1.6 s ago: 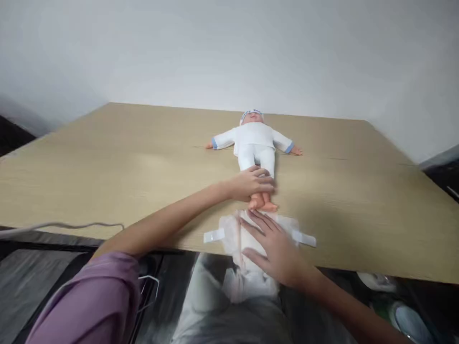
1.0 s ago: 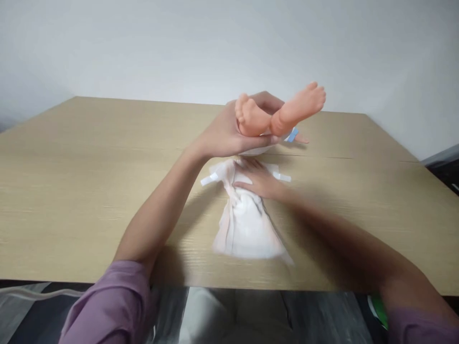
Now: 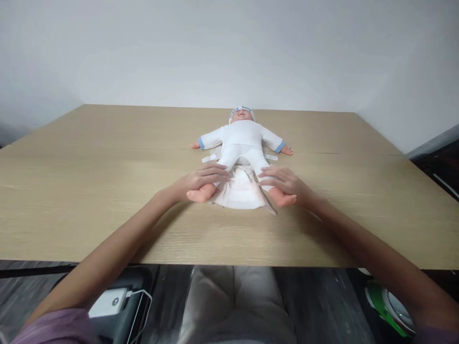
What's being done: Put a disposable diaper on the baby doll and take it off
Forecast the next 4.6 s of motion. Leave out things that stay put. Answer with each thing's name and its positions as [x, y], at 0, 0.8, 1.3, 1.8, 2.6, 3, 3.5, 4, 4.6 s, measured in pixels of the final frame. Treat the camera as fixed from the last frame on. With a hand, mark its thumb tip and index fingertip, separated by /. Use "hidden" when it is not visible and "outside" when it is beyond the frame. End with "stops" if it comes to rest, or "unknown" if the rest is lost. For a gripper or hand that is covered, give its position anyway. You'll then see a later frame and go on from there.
white disposable diaper: [242, 185] [242, 185] [241, 177] [242, 158] [244, 170] [245, 169] [244, 164] [240, 169] [242, 168]
left hand: [220, 195]/[232, 184] [212, 193]/[227, 189] [230, 182]/[227, 184] [236, 133]/[233, 144] [267, 157]/[261, 150] [265, 164]/[260, 148] [220, 159]/[216, 149] [208, 158]/[203, 166] [232, 140]/[227, 147]
right hand: [271, 187]/[259, 187] [273, 185]/[260, 188] [258, 184]/[254, 185] [251, 138]/[251, 144] [272, 167]/[280, 169] [268, 151]/[275, 160] [258, 168]/[254, 153] [229, 155]/[229, 155] [235, 146]/[233, 137]

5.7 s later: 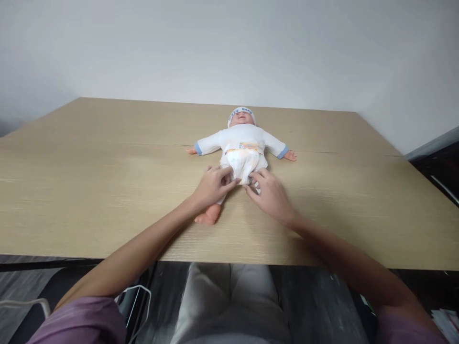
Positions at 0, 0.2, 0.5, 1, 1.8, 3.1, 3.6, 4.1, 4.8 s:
baby doll in white outfit: [242, 145] [242, 145] [242, 145] [242, 145] [242, 145] [243, 151] [269, 236] outside outside
white disposable diaper: [242, 163] [244, 164] [243, 164] [242, 165] [242, 166] [243, 169] [291, 267] outside outside
left hand: [242, 181]/[228, 185] [240, 180]/[232, 181] [239, 179]/[233, 181] [238, 177]/[227, 168] [237, 175]/[232, 175] [221, 147]/[214, 139] [216, 232]/[199, 217] outside outside
right hand: [247, 186]/[248, 184] [246, 187]/[246, 183] [244, 185]/[247, 182] [252, 178]/[261, 176] [250, 181]/[253, 181] [265, 146]/[269, 143] [290, 188]/[285, 176] outside/[267, 324] outside

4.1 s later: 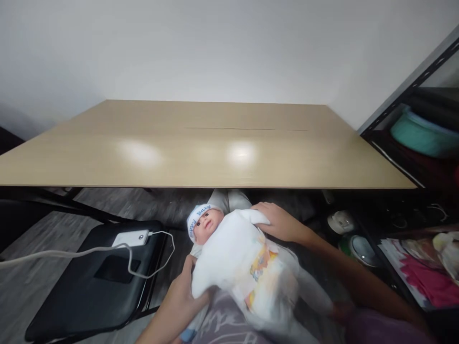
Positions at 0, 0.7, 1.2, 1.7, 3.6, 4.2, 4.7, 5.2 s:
baby doll in white outfit: [247, 263] [244, 264] [243, 270] [243, 260] [228, 269] [231, 273] [232, 272] [231, 268]
white disposable diaper: [273, 285] [273, 279] [273, 280] [270, 278] hidden [243, 209] stops
left hand: [211, 287]/[203, 274] [218, 301]/[233, 269] [260, 264]/[257, 257] [241, 281]/[237, 280] [281, 288]/[282, 262] [289, 315]/[281, 283] [289, 314]/[280, 279] [272, 313]/[279, 279]
right hand: [256, 223]/[249, 215] [265, 245]/[264, 250] [264, 245]/[266, 253] [263, 226]/[257, 223] unknown

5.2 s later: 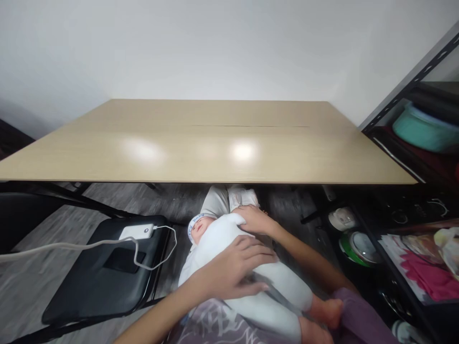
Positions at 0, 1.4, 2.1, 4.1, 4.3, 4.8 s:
baby doll in white outfit: [231, 256] [240, 176] [241, 142] [239, 119] stops
white disposable diaper: [244, 200] [244, 200] hidden [251, 222] [254, 227] [243, 198]
left hand: [268, 294]/[276, 265] [210, 163]/[206, 156] [219, 131]/[211, 129] [251, 212]/[247, 215] [251, 220]/[249, 216] [238, 195]/[236, 199]
right hand: [239, 224]/[233, 218] [264, 161]/[265, 159] [259, 133]/[265, 128] unknown

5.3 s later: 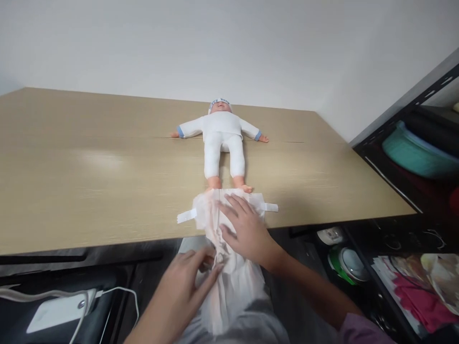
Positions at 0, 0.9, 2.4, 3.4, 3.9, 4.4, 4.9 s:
baby doll in white outfit: [223, 136] [221, 133] [219, 126] [218, 132] stops
white disposable diaper: [229, 248] [224, 227] [223, 175] [222, 170] [223, 167] [222, 138] [221, 153]
left hand: [224, 264]/[220, 263] [231, 177]/[241, 177] [231, 161]/[240, 144] [196, 177]/[210, 171] [214, 172]/[210, 168] [212, 117]/[211, 124] [201, 130]/[200, 130]
right hand: [225, 227]/[217, 204] [221, 224]/[212, 201] [232, 162]/[227, 140] [245, 168]/[235, 168] [242, 170]/[232, 168] [230, 120]/[230, 129] [246, 144]/[250, 147]

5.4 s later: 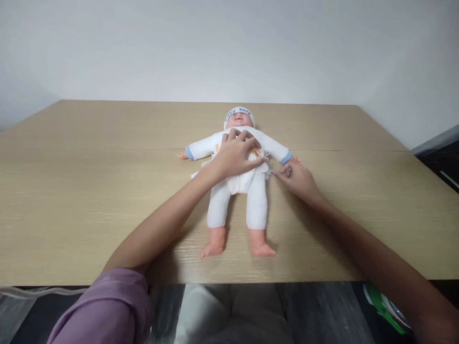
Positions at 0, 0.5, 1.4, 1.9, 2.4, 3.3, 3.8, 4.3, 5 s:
left hand: [266, 160]/[259, 151] [264, 165]/[259, 150] [227, 156]/[226, 143] [203, 173]/[194, 177] [229, 142]/[225, 156] [236, 196]/[226, 197] [237, 192]/[231, 191] [236, 191]/[226, 184] [236, 188]/[228, 179]
right hand: [272, 171]/[283, 174] [272, 173]/[284, 178] [255, 163]/[252, 155] [227, 159]/[224, 157] [224, 154]/[233, 157] [249, 196]/[254, 196] [244, 199]/[245, 192] [246, 192]/[255, 186] [248, 187]/[253, 190]

